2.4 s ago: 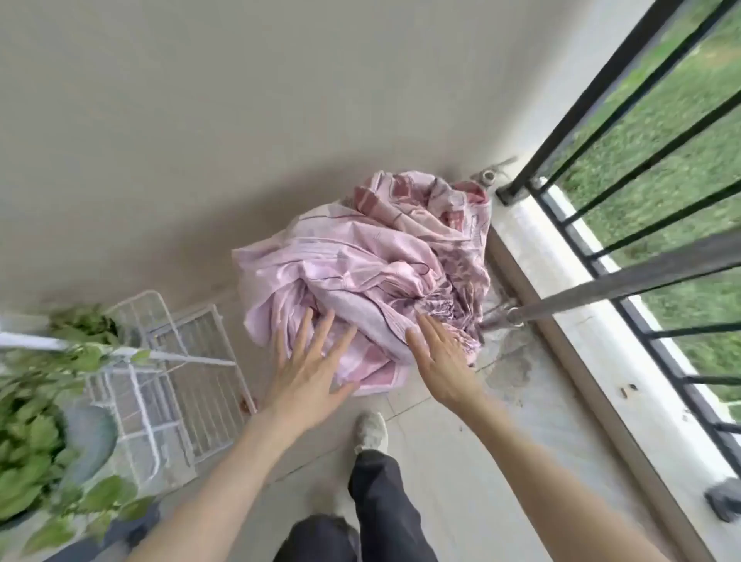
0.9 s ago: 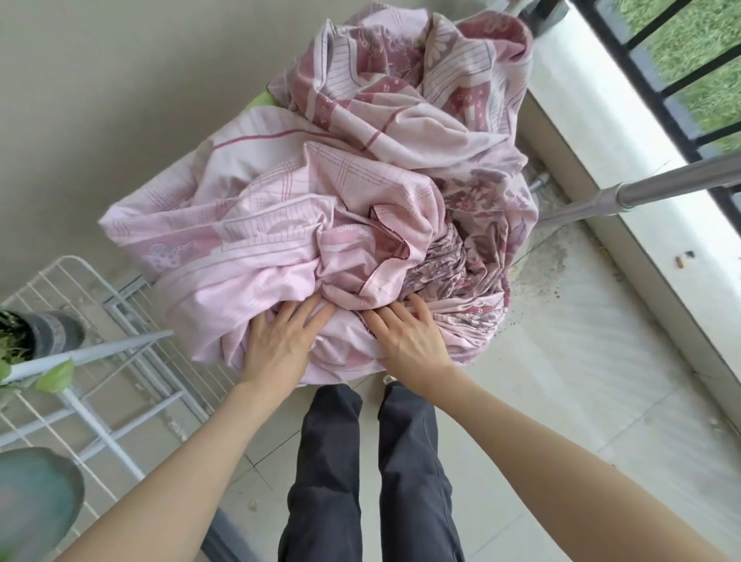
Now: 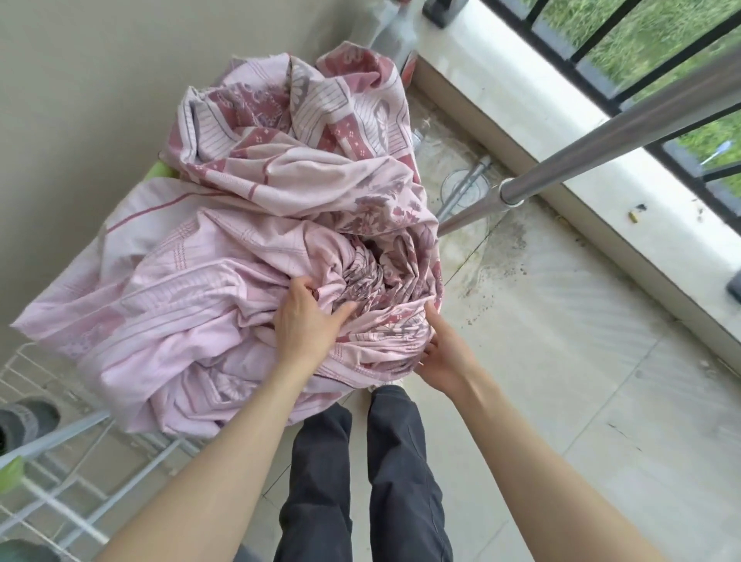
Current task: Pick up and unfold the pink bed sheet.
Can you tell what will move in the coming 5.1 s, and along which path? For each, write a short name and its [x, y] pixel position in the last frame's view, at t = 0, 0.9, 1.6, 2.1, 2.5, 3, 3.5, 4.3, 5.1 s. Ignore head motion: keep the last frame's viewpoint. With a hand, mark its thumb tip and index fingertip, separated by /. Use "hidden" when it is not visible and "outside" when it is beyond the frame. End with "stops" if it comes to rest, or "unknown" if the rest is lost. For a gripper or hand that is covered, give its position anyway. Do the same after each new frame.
pink patterned bed sheet: [272, 249] [256, 247] hidden hidden hidden hidden hidden hidden hidden
left hand: [356, 299]/[309, 279] [333, 240]/[339, 259] unknown
right hand: [422, 302]/[399, 318] [399, 281]/[366, 292] unknown

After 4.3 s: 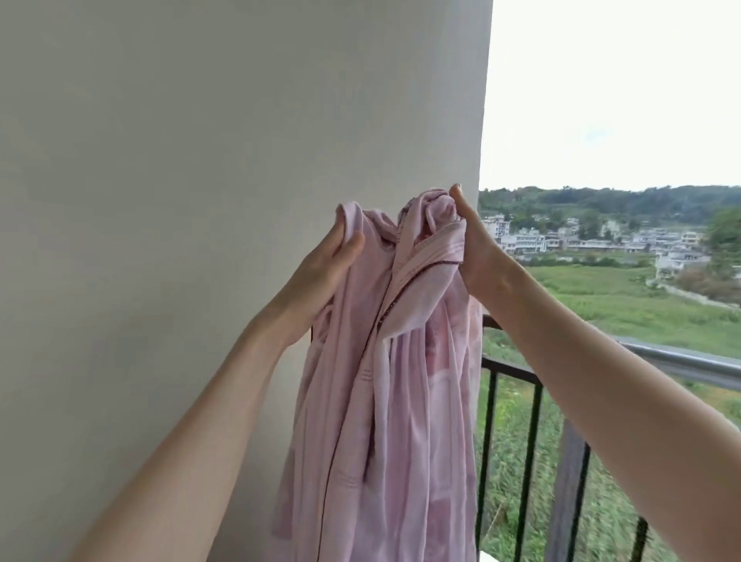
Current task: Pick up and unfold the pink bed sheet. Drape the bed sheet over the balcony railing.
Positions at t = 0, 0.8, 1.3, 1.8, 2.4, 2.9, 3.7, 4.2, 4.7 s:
pink patterned bed sheet: [391, 388] [627, 360] [701, 369] [692, 436] [680, 463] [663, 468] [572, 379] [540, 339] [658, 365]
left hand: [370, 225]/[361, 200] [646, 241]/[645, 199] [740, 233]/[722, 187] [652, 336]/[639, 282] [594, 364]/[583, 349] outside/[644, 307] [530, 269]/[536, 274] [532, 257]/[532, 253] [717, 238]/[705, 253]
right hand: [450, 184]/[419, 213] [718, 193]/[692, 217] outside outside outside [725, 249]/[712, 283] [613, 220]/[564, 280] [586, 198]/[559, 228] outside/[688, 216]

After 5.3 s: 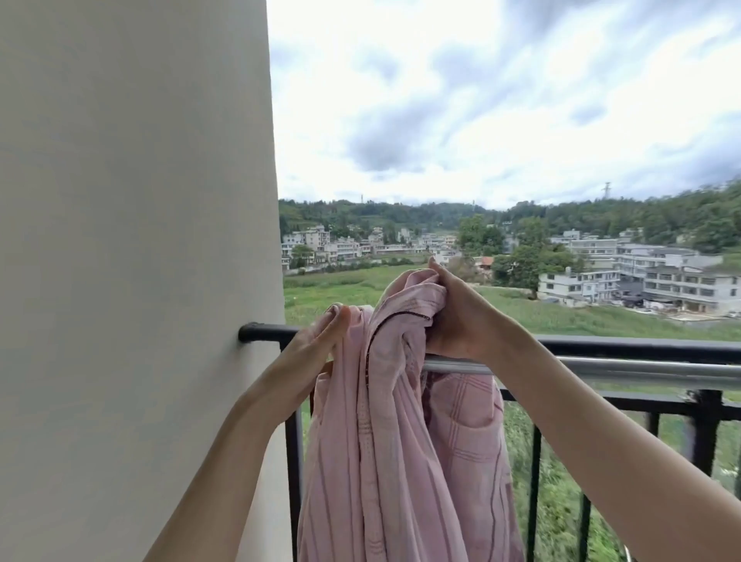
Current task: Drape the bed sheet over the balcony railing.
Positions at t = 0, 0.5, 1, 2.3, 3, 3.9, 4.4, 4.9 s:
pink patterned bed sheet: [399, 429] [368, 406] [442, 408] [456, 442] [458, 442] [592, 479] [573, 507] [544, 496]
left hand: [356, 309]/[368, 309] [336, 293]/[338, 263] [433, 274]/[422, 261] [367, 350]/[373, 339] [422, 306]/[407, 349] [549, 350]/[504, 346] [494, 334]/[487, 342] [395, 313]/[404, 320]
right hand: [426, 258]/[389, 295] [436, 210]/[406, 231] [518, 235]/[494, 259] [518, 265]/[515, 296] [480, 302]/[494, 313] [688, 315]/[718, 346] [526, 373]/[522, 340] [498, 361]/[516, 347]

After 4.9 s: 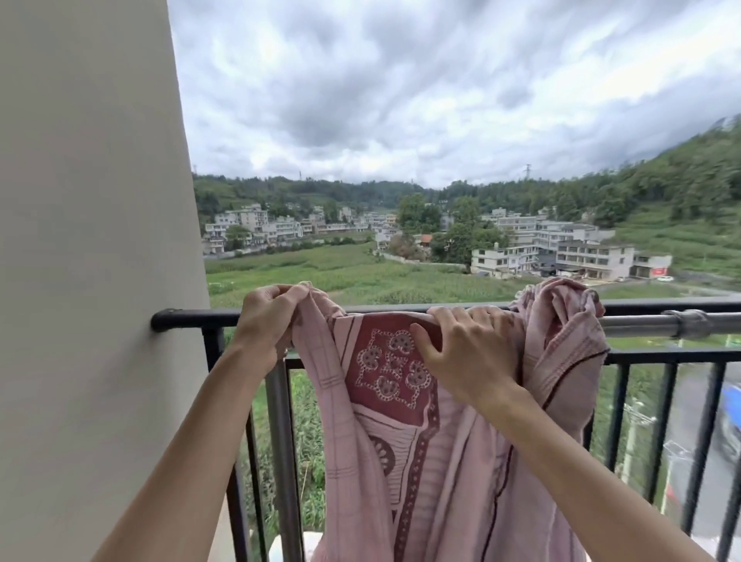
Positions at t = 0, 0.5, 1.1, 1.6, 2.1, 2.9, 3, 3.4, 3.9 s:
pink patterned bed sheet: [446, 446] [429, 430] [441, 442] [465, 461] [517, 454] [579, 426] [614, 419] outside outside
left hand: [305, 285]/[315, 292] [277, 296]/[283, 302] [398, 329]/[402, 316] [488, 337]/[467, 327] [490, 326]/[464, 331] outside/[716, 316] outside outside outside
right hand: [407, 326]/[426, 312] [434, 316]/[435, 330] [489, 324]/[481, 302] [552, 349]/[560, 372] outside outside outside outside outside

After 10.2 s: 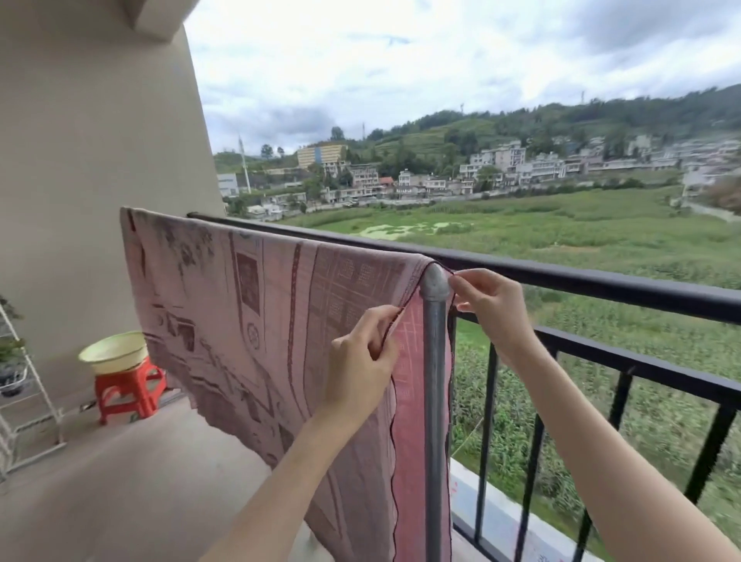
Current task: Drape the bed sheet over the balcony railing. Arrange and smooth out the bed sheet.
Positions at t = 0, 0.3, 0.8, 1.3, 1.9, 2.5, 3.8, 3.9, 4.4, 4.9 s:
pink patterned bed sheet: [278, 353] [279, 353] [273, 338] [273, 338] [273, 338] [273, 338] [132, 237] [132, 235] [127, 236] [123, 235]
left hand: [394, 328]/[403, 309] [402, 335]/[387, 324] [385, 377]/[391, 364] [143, 374]/[139, 336] [56, 318]/[63, 298] [86, 267]/[86, 252] [132, 211]/[143, 207] [132, 211]/[143, 209] [127, 208]/[137, 209] [127, 209]/[132, 208]
right hand: [449, 280]/[444, 280] [449, 302]/[442, 298] [426, 358]/[439, 324] [177, 368]/[189, 322] [96, 304]/[100, 276] [108, 247]/[110, 228] [132, 212]/[143, 209] [133, 214]/[143, 208] [137, 215]/[144, 207] [133, 210]/[138, 209]

